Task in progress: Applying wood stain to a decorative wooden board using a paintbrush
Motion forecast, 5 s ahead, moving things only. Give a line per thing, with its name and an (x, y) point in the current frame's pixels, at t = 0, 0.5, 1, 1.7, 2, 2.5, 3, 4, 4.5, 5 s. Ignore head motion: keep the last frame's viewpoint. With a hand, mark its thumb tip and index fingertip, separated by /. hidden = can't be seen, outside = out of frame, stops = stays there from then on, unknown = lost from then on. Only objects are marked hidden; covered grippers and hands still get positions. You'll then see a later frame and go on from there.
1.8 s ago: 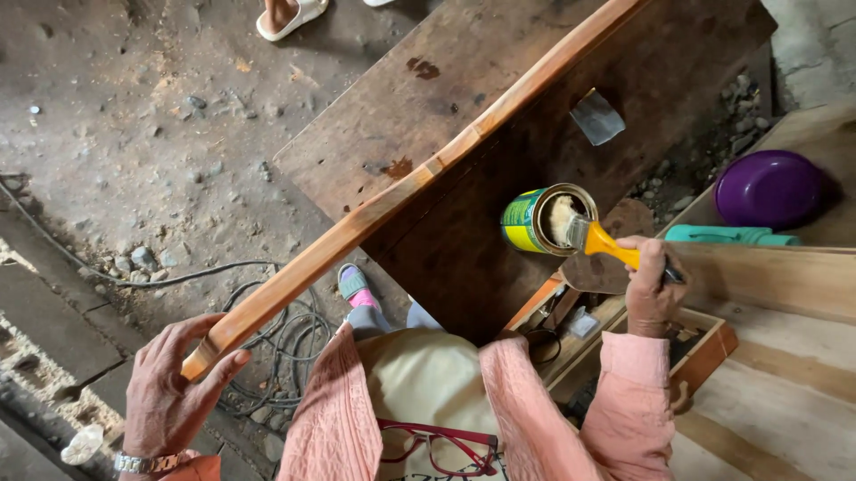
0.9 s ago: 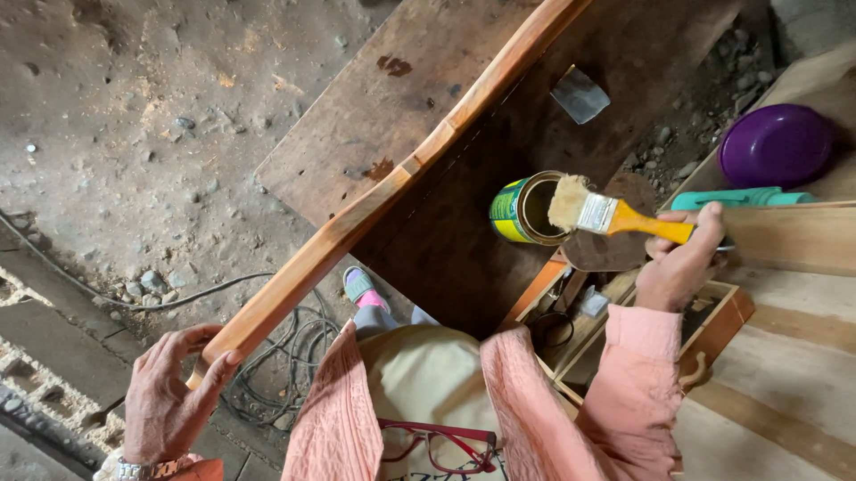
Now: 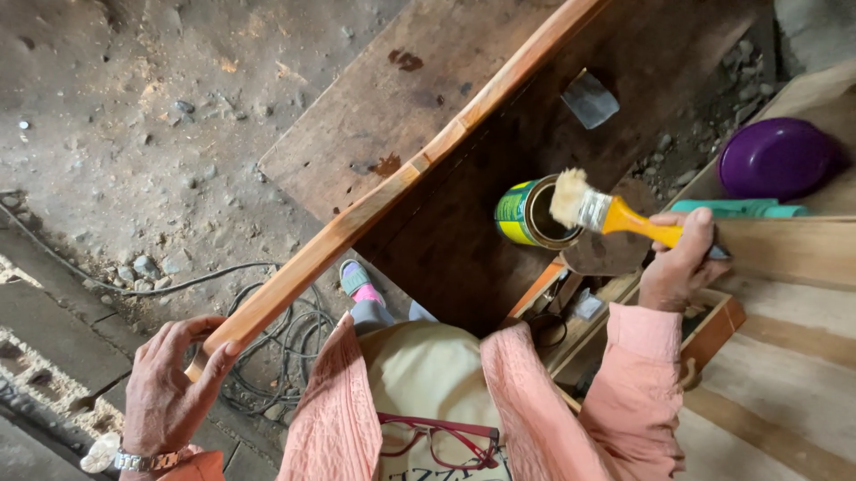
yellow-handled paintbrush: (623, 218) (603, 231) (599, 223) (607, 226) (616, 217) (636, 219) (598, 225) (580, 219) stops
left hand: (232, 350)/(224, 327) (255, 334)/(240, 313) (293, 320)/(265, 286) (327, 290)/(293, 248) (336, 284)/(300, 238) (508, 320)/(488, 230) (541, 272)/(522, 182) (537, 262)/(522, 194) stops
right hand: (695, 215)/(650, 225) (669, 230)/(630, 237) (671, 232)/(631, 235) (688, 211)/(646, 226) (676, 216)/(659, 225) (693, 209)/(673, 218) (644, 205)/(628, 215) (623, 169)/(606, 196) (603, 158)/(595, 185) (591, 160)/(591, 185)

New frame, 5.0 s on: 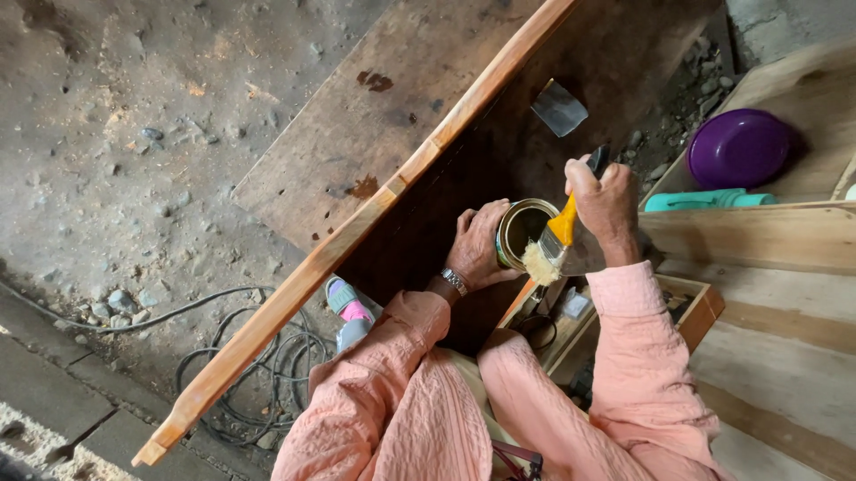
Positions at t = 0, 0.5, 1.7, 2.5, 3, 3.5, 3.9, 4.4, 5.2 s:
yellow-handled paintbrush: (564, 223) (586, 235) (637, 239) (475, 166) (450, 161) (439, 180) (440, 175) (437, 175) (440, 148)
green and yellow can of wood stain: (527, 235) (529, 233) (539, 197) (512, 206) stops
left hand: (522, 271)/(507, 205) (524, 268)/(508, 202) (536, 236)/(515, 168) (416, 366)/(413, 327) (216, 312)/(157, 273) (220, 292)/(157, 263) (226, 287)/(163, 262) (236, 282)/(173, 261) (238, 281)/(179, 262)
right hand: (567, 167)/(569, 192) (604, 176)/(603, 197) (685, 205)/(673, 219) (512, 158)/(500, 160) (468, 161)/(467, 162) (460, 184)/(457, 189) (465, 173)/(460, 174) (452, 180)/(455, 183) (457, 166)/(455, 170)

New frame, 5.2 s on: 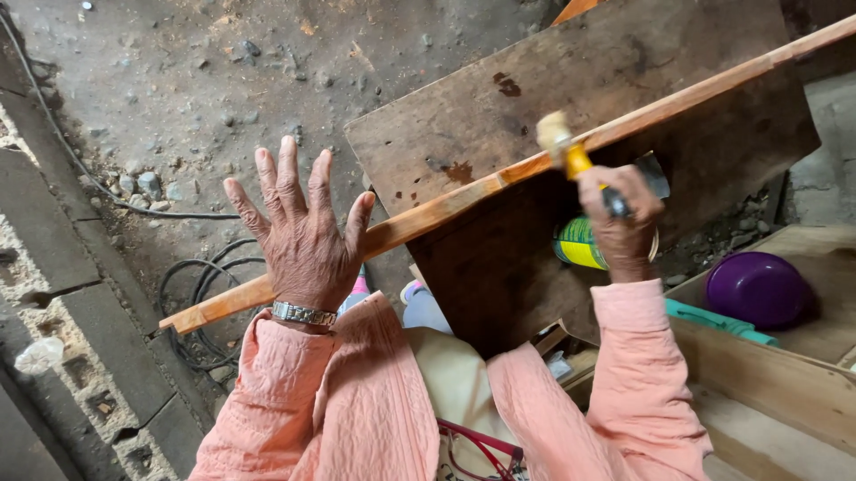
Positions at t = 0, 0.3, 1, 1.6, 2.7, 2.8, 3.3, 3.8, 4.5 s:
yellow-handled paintbrush: (576, 160) (566, 167) (675, 95) (626, 110) (576, 158) (629, 138) (652, 145) (741, 99) (700, 75)
right hand: (584, 182)/(580, 184) (575, 185)/(573, 184) (713, 62)/(707, 80) (631, 99)/(632, 111) (585, 167)/(586, 174) (631, 155)/(629, 163) (643, 168)/(642, 177) (774, 76)/(758, 101) (726, 19)/(741, 50)

